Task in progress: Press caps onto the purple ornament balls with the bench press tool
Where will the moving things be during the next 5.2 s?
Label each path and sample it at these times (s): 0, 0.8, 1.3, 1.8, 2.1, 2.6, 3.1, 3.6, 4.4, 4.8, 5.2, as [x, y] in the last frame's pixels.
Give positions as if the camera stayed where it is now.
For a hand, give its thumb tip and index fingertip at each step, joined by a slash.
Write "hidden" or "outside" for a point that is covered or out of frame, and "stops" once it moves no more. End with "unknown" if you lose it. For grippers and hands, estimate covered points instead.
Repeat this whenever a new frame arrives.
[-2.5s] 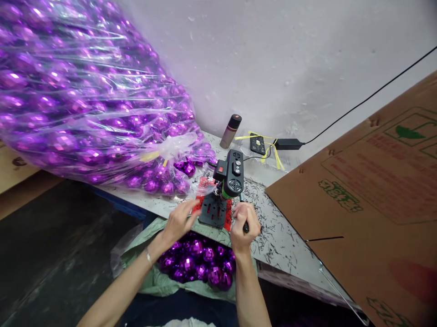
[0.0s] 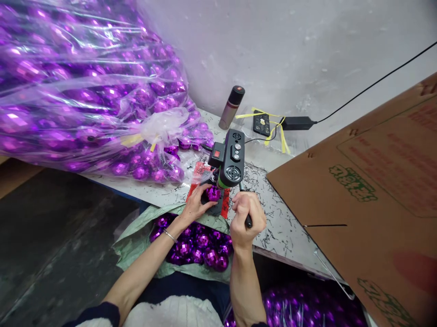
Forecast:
purple faceted ornament ball: [213, 193] [213, 194] [214, 193] [212, 193] [200, 221] hidden hidden hidden hidden hidden hidden
purple faceted ornament ball: hidden hidden hidden hidden hidden hidden hidden [190, 181] [189, 194] [191, 188] [207, 191]
black lever handle of the bench press: [248, 219] [232, 222] [231, 221] [247, 217] [242, 218] [237, 219] [236, 221] [237, 220] [237, 221] [248, 216] [247, 217]
left hand: [216, 202]/[212, 186] [214, 201]/[211, 187] [214, 200]/[211, 186] [215, 200]/[212, 185] [200, 230]/[199, 213] [181, 152]/[183, 149] [186, 149]/[183, 143] [186, 177]/[189, 170] [193, 192]/[188, 183] [193, 189]/[191, 181] [210, 197]/[206, 183]
right hand: [242, 200]/[232, 211] [232, 212]/[222, 215] [230, 212]/[221, 215] [243, 200]/[231, 211] [239, 202]/[228, 213] [235, 205]/[225, 216] [234, 206]/[224, 216] [235, 205]/[225, 215] [235, 206]/[224, 216] [242, 198]/[231, 209] [242, 197]/[232, 209]

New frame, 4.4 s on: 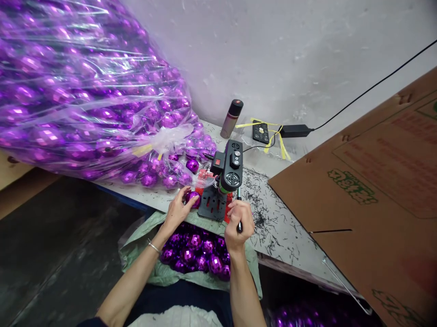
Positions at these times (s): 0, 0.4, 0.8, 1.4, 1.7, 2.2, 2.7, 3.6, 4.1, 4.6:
purple faceted ornament ball: [193, 200] [195, 194] [210, 197] [216, 199] [216, 198] [216, 199] [217, 199] [189, 223] hidden hidden
black lever handle of the bench press: [240, 223] [249, 218] [248, 218] [246, 220] [241, 224] [234, 224] [232, 223] [241, 223] stops
left hand: [197, 198]/[192, 189] [197, 194]/[195, 187] [214, 202]/[209, 189] [219, 205]/[215, 190] [218, 205]/[216, 190] [219, 205]/[216, 190] [220, 205]/[216, 190] [193, 232]/[187, 214] [178, 248]/[183, 233] [193, 184]/[198, 181]
right hand: [237, 209]/[227, 218] [243, 200]/[233, 211] [243, 199]/[234, 211] [241, 203]/[231, 213] [237, 209]/[228, 216] [233, 215]/[225, 218] [233, 216]/[224, 221] [238, 207]/[228, 217] stops

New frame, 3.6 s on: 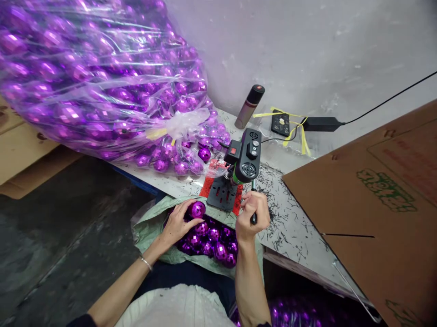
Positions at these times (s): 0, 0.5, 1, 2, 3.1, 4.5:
purple faceted ornament ball: [204, 154] [204, 154] [204, 154] [217, 186] [226, 189] [226, 191]
left hand: [200, 219]/[196, 202] [185, 232]/[190, 220] [204, 173]/[209, 170] [220, 194]/[215, 179] [227, 198]/[224, 183] [227, 198]/[224, 182]
right hand: [251, 199]/[240, 208] [250, 200]/[240, 209] [249, 201]/[239, 209] [252, 198]/[242, 207] [244, 206]/[234, 209] [251, 202]/[239, 208]

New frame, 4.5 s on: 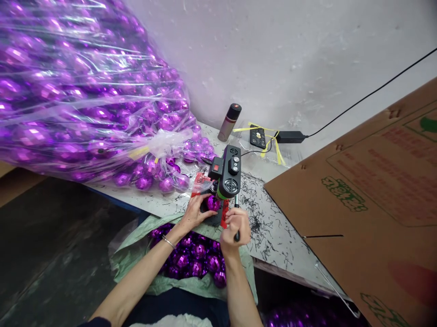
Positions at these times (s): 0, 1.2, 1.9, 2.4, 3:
green woven sack of purple ornaments: [186, 258] [187, 260] [189, 264] [194, 272] [192, 270]
black lever handle of the bench press: [237, 231] [244, 222] stops
left hand: [215, 211]/[211, 195] [121, 244]/[126, 234] [144, 231]/[150, 231] [162, 253]/[153, 266] [183, 234]/[177, 218]
right hand: [236, 216]/[226, 223] [241, 283]/[236, 274] [240, 293]/[237, 281] [229, 246]/[238, 235] [212, 260]/[205, 255]

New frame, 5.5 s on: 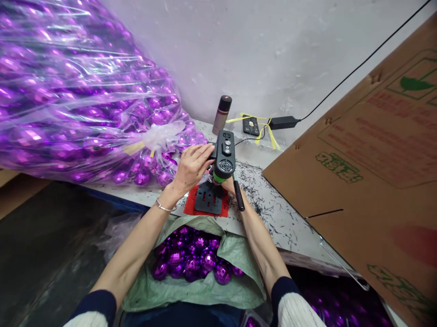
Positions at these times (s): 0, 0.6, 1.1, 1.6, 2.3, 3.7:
left hand: [211, 160]/[214, 146] [208, 159]/[214, 152] [199, 164]/[204, 155] [207, 187]/[209, 184] [208, 190]/[210, 189] [213, 189]/[215, 185]

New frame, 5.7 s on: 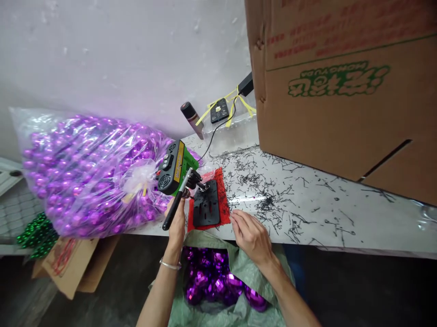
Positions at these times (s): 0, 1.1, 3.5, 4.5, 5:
left hand: [185, 198]/[187, 195] [189, 195]/[191, 194] [197, 201]/[197, 201] [195, 201]/[195, 199] [186, 207]/[190, 207]

